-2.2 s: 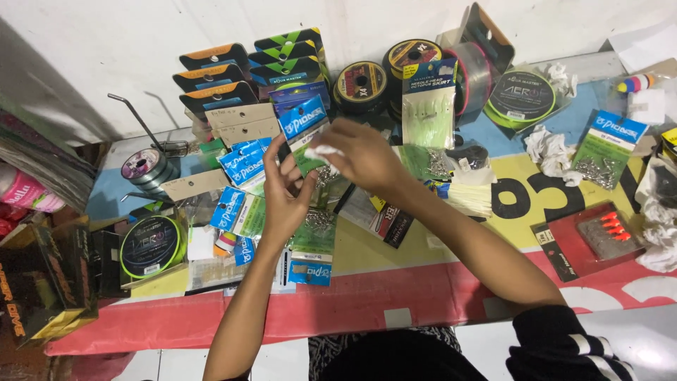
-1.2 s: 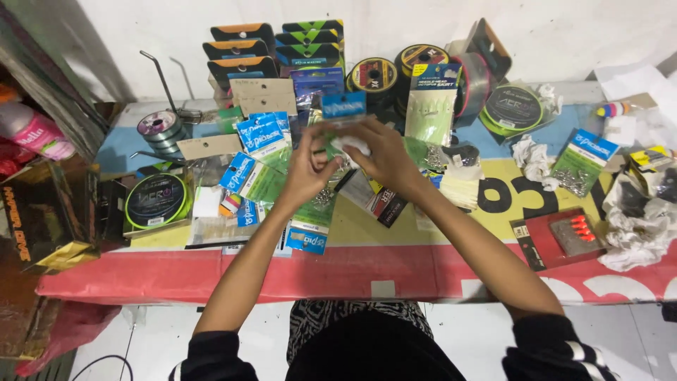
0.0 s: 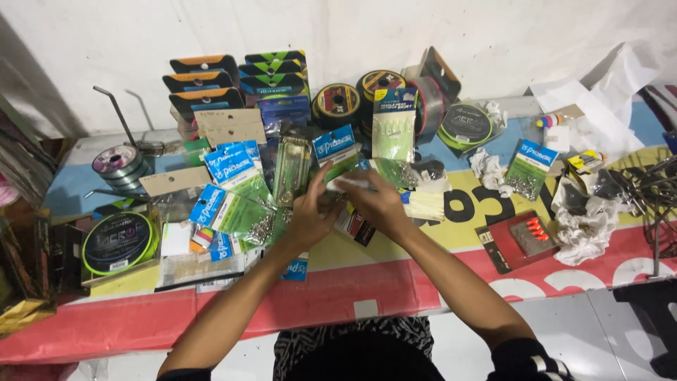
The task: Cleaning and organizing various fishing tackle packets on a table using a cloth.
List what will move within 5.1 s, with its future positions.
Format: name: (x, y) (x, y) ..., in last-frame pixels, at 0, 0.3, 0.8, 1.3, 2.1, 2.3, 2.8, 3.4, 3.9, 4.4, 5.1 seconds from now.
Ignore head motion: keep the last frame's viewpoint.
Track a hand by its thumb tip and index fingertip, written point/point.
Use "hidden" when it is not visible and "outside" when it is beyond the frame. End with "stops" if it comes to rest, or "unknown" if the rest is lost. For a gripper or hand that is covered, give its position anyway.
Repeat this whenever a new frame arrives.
white wiping cloth: (343, 184) (337, 192) (345, 180) (336, 210) (333, 199) (345, 184) (343, 183) (356, 169) (347, 169) (342, 180) (351, 169)
blue and green swivel packet: (338, 159) (341, 164) (339, 158) (340, 185) (322, 154) (310, 153) (307, 152) (320, 162) (334, 164) (341, 168) (331, 171)
left hand: (347, 204)/(333, 162) (344, 202)/(330, 161) (347, 202)/(329, 162) (335, 230)/(328, 190) (336, 208)/(316, 160) (327, 209)/(303, 163) (325, 195)/(300, 152) (327, 202)/(315, 166) (338, 203)/(331, 169) (346, 205)/(339, 174) (329, 201)/(326, 187)
right hand: (347, 189)/(335, 185) (344, 195)/(333, 190) (351, 192)/(346, 179) (343, 210)/(335, 210) (344, 202)/(333, 198) (350, 191)/(338, 184) (346, 192)/(342, 183) (357, 176)/(350, 169) (357, 177)/(345, 169) (351, 185)/(343, 177) (359, 179)/(356, 166)

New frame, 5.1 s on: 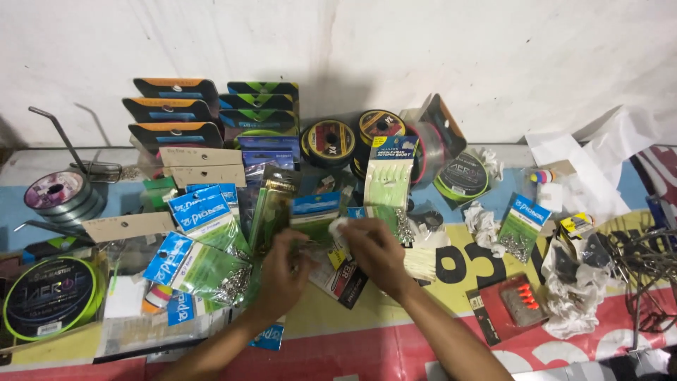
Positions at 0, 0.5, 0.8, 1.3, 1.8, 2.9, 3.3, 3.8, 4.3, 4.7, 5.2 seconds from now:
white wiping cloth: (338, 228) (323, 248) (313, 271) (318, 260) (316, 268) (318, 256) (319, 251) (329, 248) (336, 248) (340, 245) (345, 243)
blue and green swivel packet: (315, 220) (294, 236) (300, 227) (276, 217) (290, 218) (309, 220) (315, 223) (321, 227) (332, 233) (337, 242) (330, 246)
left hand: (311, 255)/(308, 239) (295, 246)/(293, 207) (294, 244)/(319, 221) (274, 237)/(300, 230) (292, 231)/(311, 230) (299, 244)/(302, 216) (302, 247)/(308, 219) (331, 261)/(326, 237) (333, 265)/(330, 249) (329, 269)/(332, 237) (321, 265)/(325, 240)
right hand: (347, 238)/(345, 226) (337, 257)/(324, 252) (327, 278)/(312, 276) (332, 273)/(323, 270) (330, 271)/(325, 269) (327, 262)/(320, 256) (331, 257)/(323, 252) (334, 254)/(329, 247) (341, 251)/(335, 246) (343, 254)/(339, 250) (348, 253)/(342, 248)

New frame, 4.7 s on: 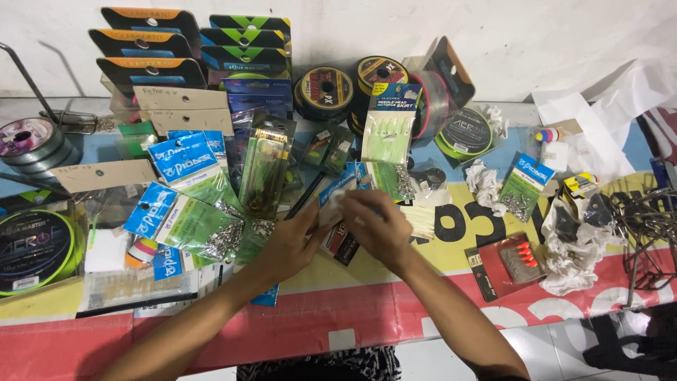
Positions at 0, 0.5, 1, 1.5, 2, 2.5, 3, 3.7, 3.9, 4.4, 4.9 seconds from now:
white wiping cloth: (338, 200) (343, 198) (326, 218) (325, 227) (357, 197) (348, 197) (319, 209) (335, 197) (318, 205) (334, 199) (323, 223)
blue and green swivel packet: (334, 199) (327, 204) (325, 209) (332, 211) (341, 204) (328, 201) (323, 195) (290, 172) (286, 168) (278, 165) (280, 204)
left hand: (326, 227)/(329, 193) (317, 224)/(321, 197) (315, 221)/(332, 195) (315, 225)/(337, 201) (316, 223)/(342, 205) (316, 220)/(323, 192) (313, 211)/(309, 183) (291, 198)/(269, 167) (289, 195)/(263, 165) (266, 186)/(257, 171) (284, 202)/(267, 202)
right hand: (341, 210)/(337, 204) (346, 208)/(341, 202) (333, 224)/(325, 220) (332, 233)/(322, 226) (350, 206)/(347, 205) (348, 204)/(346, 203) (331, 216)/(323, 211) (340, 203)/(333, 197) (327, 212)/(320, 206) (330, 203)/(332, 186) (317, 223)/(314, 199)

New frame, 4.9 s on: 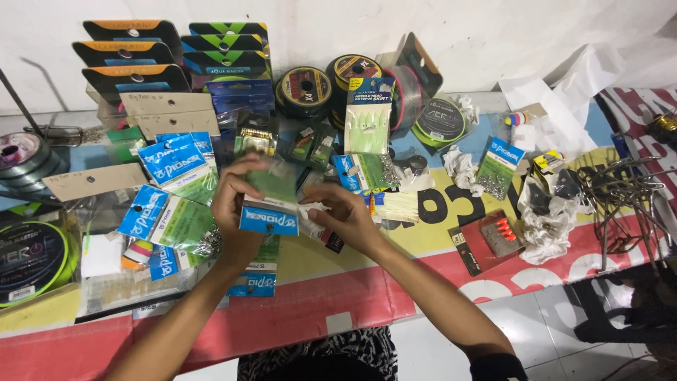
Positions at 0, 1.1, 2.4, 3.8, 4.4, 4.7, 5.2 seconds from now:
white wiping cloth: (313, 213) (373, 167) (495, 158) (318, 184) (317, 191) (318, 192) (327, 186)
blue and green swivel packet: (271, 198) (368, 150) (336, 158) stops
blue and green swivel packet: (497, 167) (497, 167) (497, 164) (312, 199) (324, 185) stops
left hand: (274, 193)/(258, 195) (252, 173)/(236, 153) (248, 174)/(245, 162) (309, 207)/(306, 173) (306, 212)/(311, 175) stops
right hand: (307, 214)/(303, 191) (369, 166)/(365, 145) (496, 157)/(497, 149) (331, 184)/(318, 172) (320, 196)/(315, 185) (319, 194)/(315, 182) (324, 188)/(320, 179)

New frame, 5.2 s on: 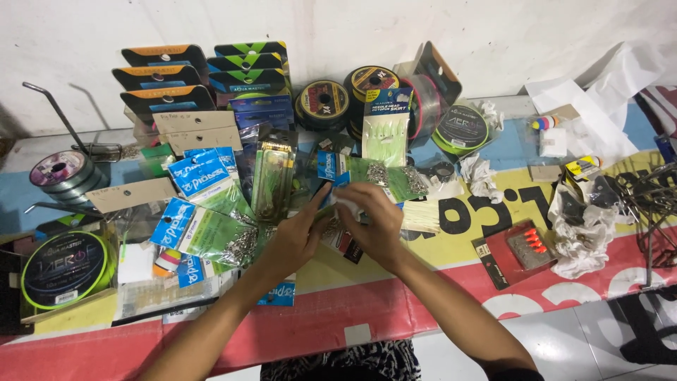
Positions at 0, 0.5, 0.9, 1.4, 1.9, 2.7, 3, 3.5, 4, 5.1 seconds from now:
white wiping cloth: (341, 199) (348, 195) (356, 198) (350, 201) (338, 211) (346, 196) (337, 202) (339, 192) (334, 195) (316, 206)
blue and green swivel packet: (334, 199) (336, 205) (339, 208) (335, 208) (334, 206) (333, 198) (329, 201) (335, 205) (329, 202) (315, 186)
left hand: (323, 222)/(328, 189) (328, 225)/(334, 195) (328, 224)/(340, 199) (319, 221)/(343, 203) (314, 217)/(337, 202) (312, 214)/(341, 201) (313, 213)/(335, 191) (326, 221)/(326, 186) (324, 217)/(325, 185) (291, 194)/(295, 172)
right hand: (338, 201)/(334, 192) (345, 200)/(342, 193) (358, 200)/(348, 195) (356, 204)/(345, 202) (350, 212)/(336, 210) (351, 203)/(341, 197) (346, 207)/(334, 202) (345, 200)/(337, 194) (339, 200)/(331, 197) (322, 211)/(312, 206)

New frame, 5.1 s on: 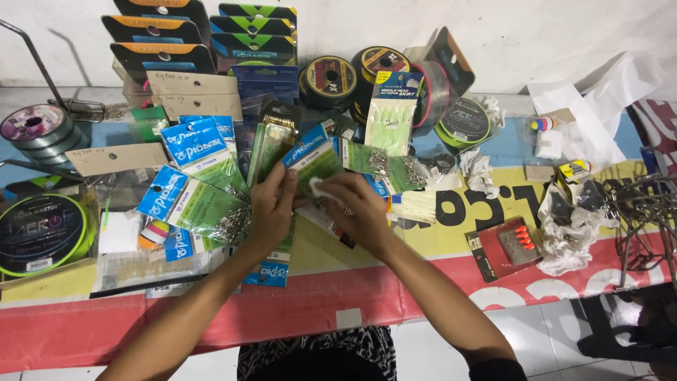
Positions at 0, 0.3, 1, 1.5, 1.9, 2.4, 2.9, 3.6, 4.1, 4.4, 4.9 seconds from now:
white wiping cloth: (318, 187) (302, 203) (325, 187) (341, 171) (341, 170) (335, 173) (342, 169) (348, 188) (347, 185) (328, 182) (324, 187)
blue and green swivel packet: (317, 166) (305, 157) (285, 146) (284, 147) (317, 167) (331, 191) (336, 197) (313, 176) (326, 169) (322, 161) (283, 141)
left hand: (292, 173)/(297, 151) (279, 165)/(279, 142) (258, 165)/(256, 146) (259, 164)/(259, 146) (291, 171)/(297, 153) (313, 185)/(319, 167) (322, 197)/(331, 186) (290, 172)/(277, 148) (333, 197)/(326, 155) (318, 189)/(323, 175) (278, 164)/(274, 141)
right hand: (324, 193)/(315, 187) (312, 205)/(303, 201) (332, 193)/(321, 192) (348, 175)/(337, 171) (347, 176)/(336, 172) (345, 177)/(334, 173) (351, 173)/(340, 169) (331, 194)/(332, 173) (336, 188)/(338, 169) (327, 191)/(326, 177) (331, 193)/(324, 185)

